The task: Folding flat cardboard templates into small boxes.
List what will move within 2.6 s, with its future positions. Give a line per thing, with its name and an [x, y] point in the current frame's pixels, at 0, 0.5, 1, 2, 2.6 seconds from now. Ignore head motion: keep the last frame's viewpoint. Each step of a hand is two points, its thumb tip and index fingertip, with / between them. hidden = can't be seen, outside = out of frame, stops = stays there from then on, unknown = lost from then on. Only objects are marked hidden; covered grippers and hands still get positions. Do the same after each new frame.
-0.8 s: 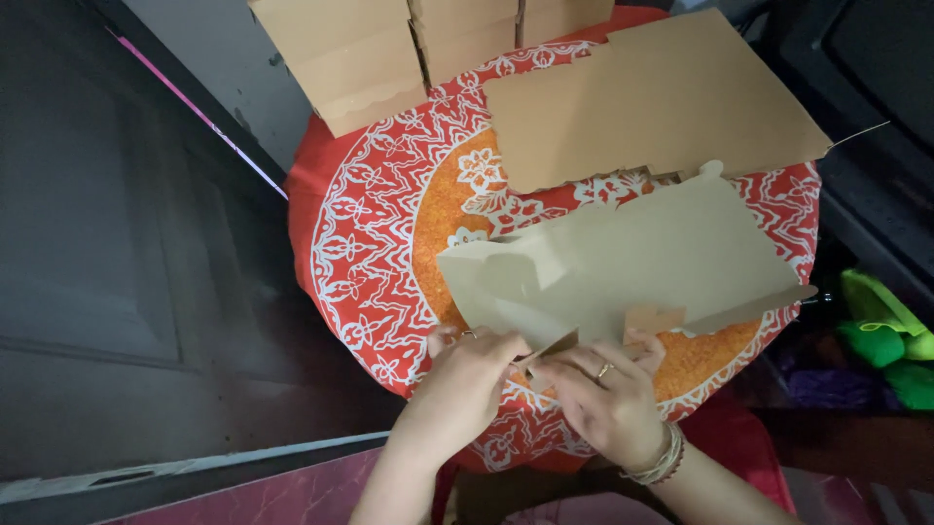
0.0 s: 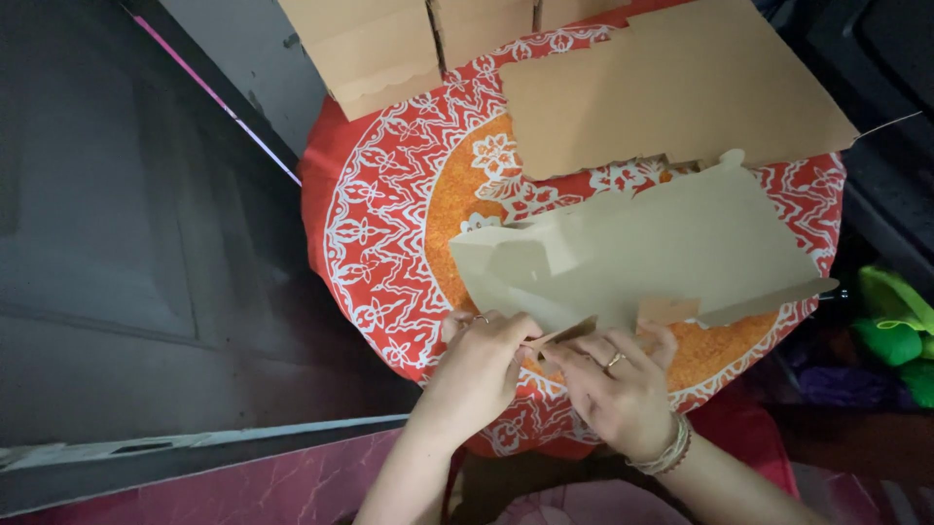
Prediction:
left hand: [510, 353]/[533, 351] [537, 336]/[527, 349] [545, 334]/[544, 338] [547, 324]/[547, 333] [560, 361]/[554, 372]
right hand: [573, 350]/[544, 349] [567, 355]/[542, 356] [560, 360]/[556, 338] [556, 375]/[559, 372] [583, 356]/[582, 359]

